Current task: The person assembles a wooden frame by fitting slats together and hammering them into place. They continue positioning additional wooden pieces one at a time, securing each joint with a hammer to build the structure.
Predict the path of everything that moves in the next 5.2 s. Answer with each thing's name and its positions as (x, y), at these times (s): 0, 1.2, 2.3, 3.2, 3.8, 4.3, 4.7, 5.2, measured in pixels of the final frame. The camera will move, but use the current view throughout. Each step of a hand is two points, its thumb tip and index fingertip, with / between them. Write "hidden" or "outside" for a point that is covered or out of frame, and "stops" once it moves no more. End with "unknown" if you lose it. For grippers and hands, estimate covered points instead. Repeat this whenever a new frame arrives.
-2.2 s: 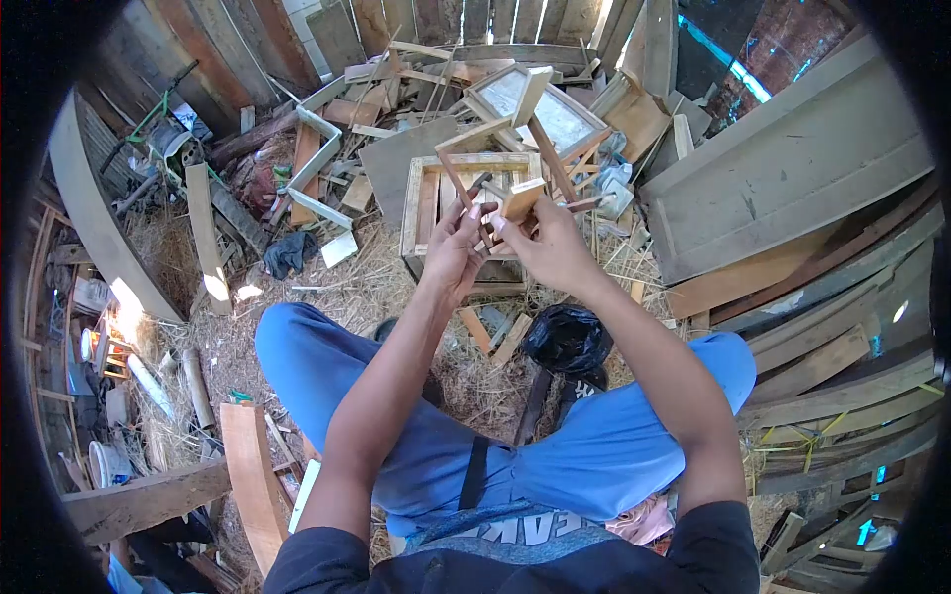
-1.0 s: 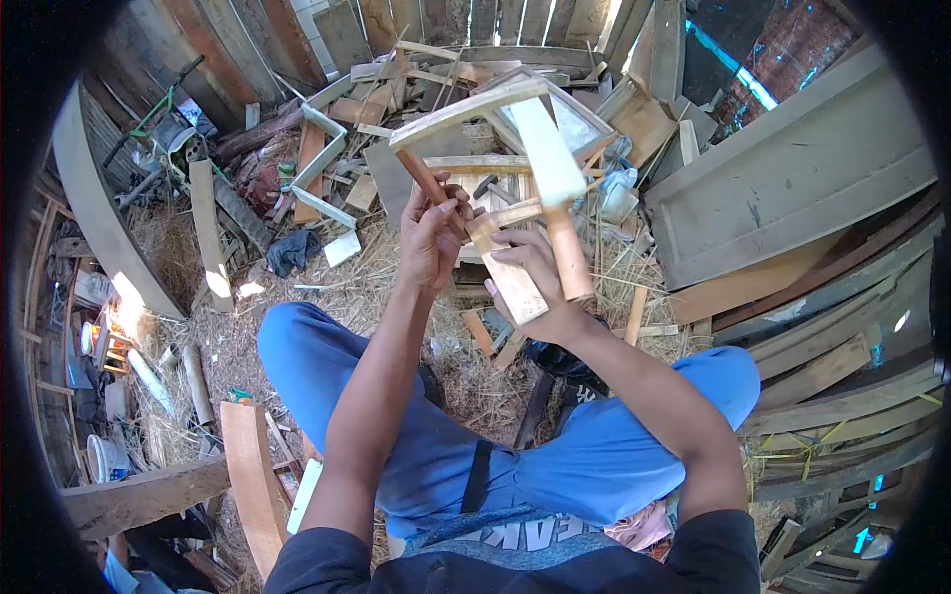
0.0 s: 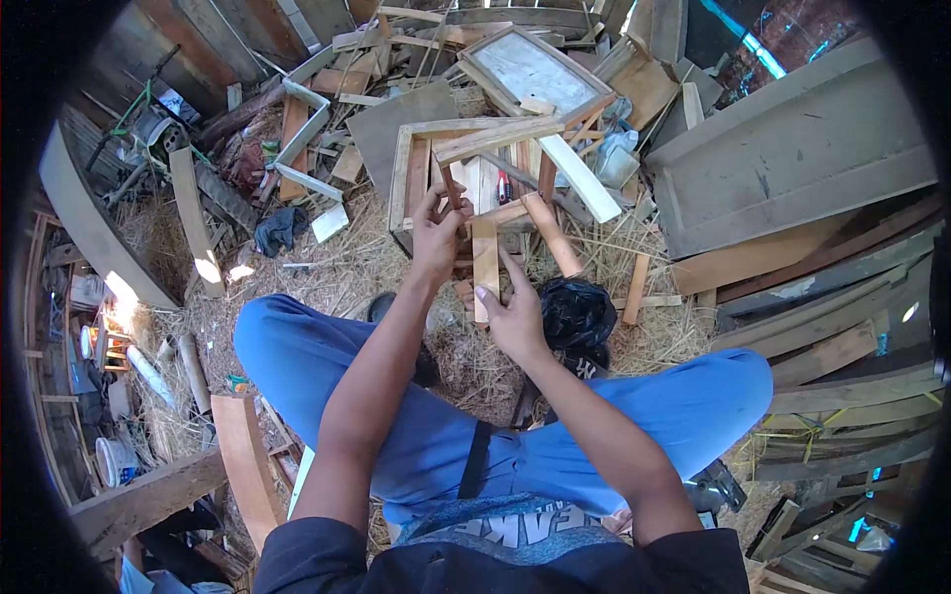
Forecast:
wooden frame assembly: (528, 134) (521, 167) (518, 168) (518, 169) (518, 167) (518, 165) stops
short light wooden slat: (486, 267) (479, 253) stops
left hand: (468, 208)/(461, 186) (461, 217)/(459, 194) (461, 224)/(460, 205) stops
right hand: (489, 278)/(504, 241) (478, 260)/(487, 233) (477, 256)/(486, 229) (483, 257)/(488, 229) (486, 258)/(489, 229) (481, 290)/(504, 258) (479, 290)/(494, 250) (474, 289)/(491, 248)

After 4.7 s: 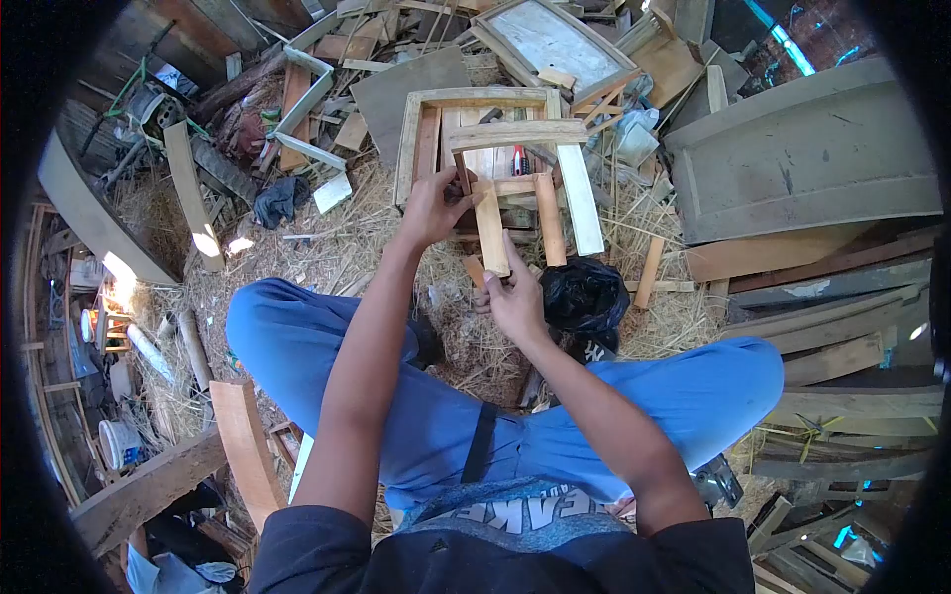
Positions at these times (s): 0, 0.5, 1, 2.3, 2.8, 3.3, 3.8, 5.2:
right hand: (490, 271)/(507, 228) (486, 270)/(505, 226) (487, 267)/(505, 224) (485, 271)/(516, 235) (483, 273)/(512, 227) (483, 275)/(508, 228) (542, 255)/(539, 245) (588, 287)/(591, 285)

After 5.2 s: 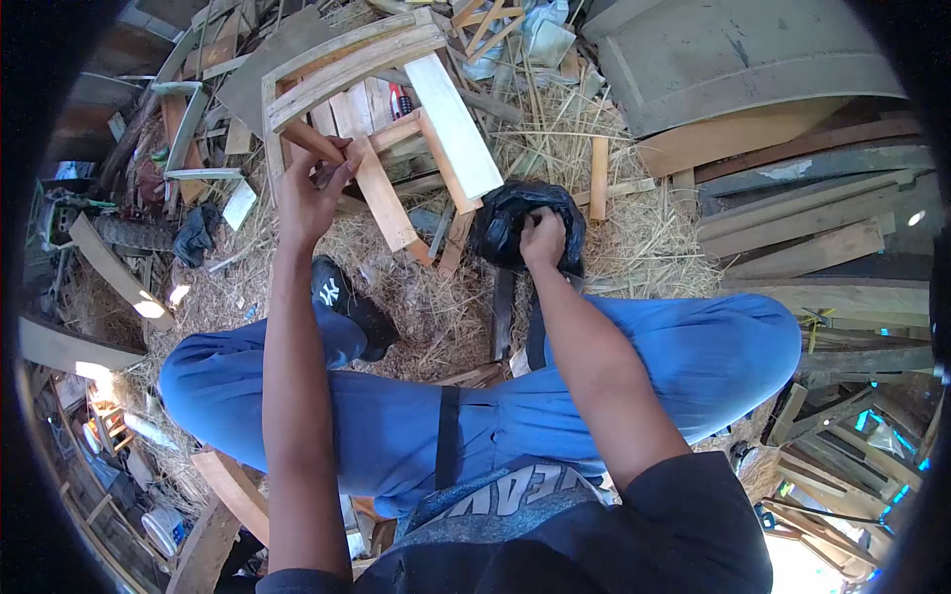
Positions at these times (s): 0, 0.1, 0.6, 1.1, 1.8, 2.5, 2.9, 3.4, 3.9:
right hand: (529, 214)/(533, 211) (533, 209)/(536, 207) (492, 138)/(493, 130) (378, 137)/(365, 131) (356, 139)/(351, 131) (354, 147)/(350, 142) (351, 147)/(351, 143) (352, 147)/(349, 140) (373, 141)/(354, 130)

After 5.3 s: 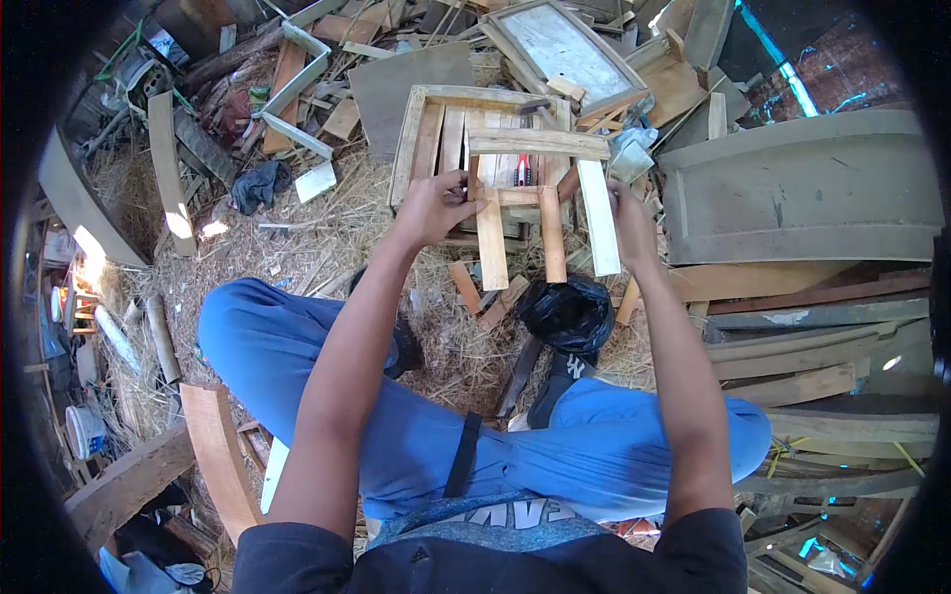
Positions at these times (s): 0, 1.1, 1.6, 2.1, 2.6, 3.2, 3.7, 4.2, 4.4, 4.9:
hammer: (572, 151) (559, 214) (537, 200) (533, 196) (534, 197) (534, 197) (534, 198) (532, 215) (534, 209) (521, 210)
right hand: (606, 189)/(610, 184) (613, 268)/(597, 240) (593, 254)/(578, 231) (601, 250)/(570, 204) (603, 260)/(567, 207) (603, 258)/(565, 205) (604, 261)/(565, 208) (543, 270)/(556, 250) (512, 261)/(537, 252) (493, 246)/(520, 245)

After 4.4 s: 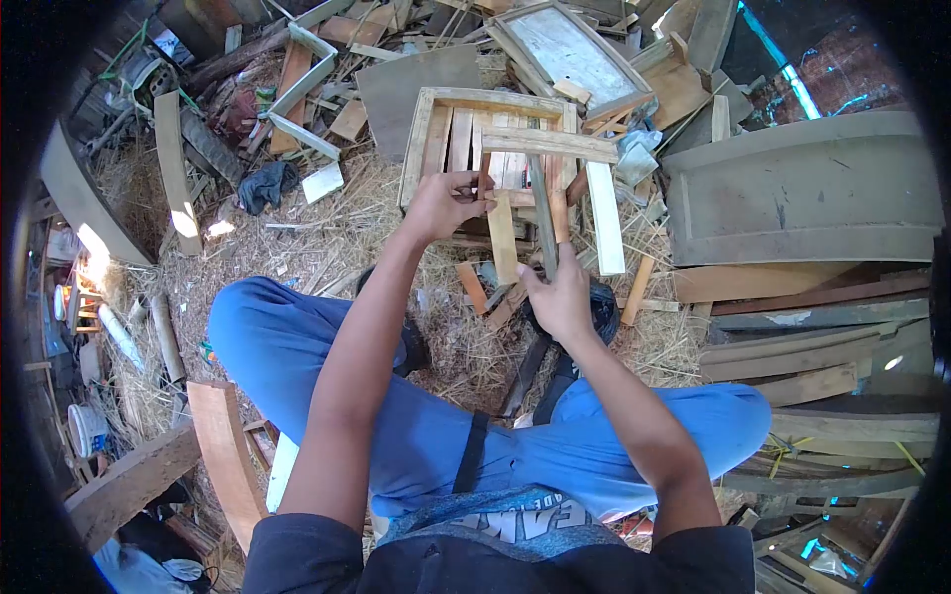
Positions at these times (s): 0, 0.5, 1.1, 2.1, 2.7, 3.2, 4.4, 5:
hammer: (542, 211) (528, 212) (526, 203) (505, 201) (504, 200) (503, 200) (555, 203) (554, 206)
left hand: (487, 203)/(485, 186) (487, 202)/(486, 186) (484, 202)/(484, 178) (484, 206)/(485, 181) (482, 208)/(480, 185) (469, 210)/(466, 213) (479, 211)/(474, 210) (481, 215)/(476, 212)
right hand: (521, 262)/(545, 253) (501, 247)/(528, 246) (506, 238)/(520, 244) (494, 239)/(507, 221) (495, 239)/(505, 224) (496, 239)/(505, 228) (544, 240)/(568, 229) (544, 245)/(560, 237)

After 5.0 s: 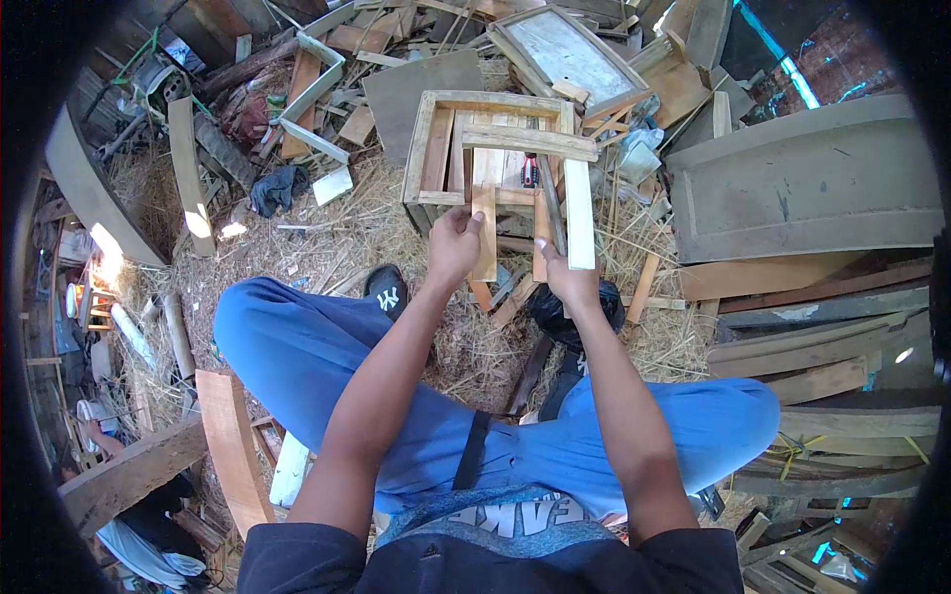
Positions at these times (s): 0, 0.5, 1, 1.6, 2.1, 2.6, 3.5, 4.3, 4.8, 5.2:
hammer: (551, 200) (550, 201) (550, 200) (550, 201) (550, 202) (551, 204) (552, 204) (527, 199) stops
right hand: (542, 239)/(559, 231) (540, 238)/(557, 230) (539, 237)/(558, 233) (541, 236)/(557, 230) (542, 236)/(558, 230) (541, 236)/(560, 234) (549, 238)/(561, 233) (577, 256)/(562, 224) (573, 245)/(554, 203) (573, 249)/(553, 213)

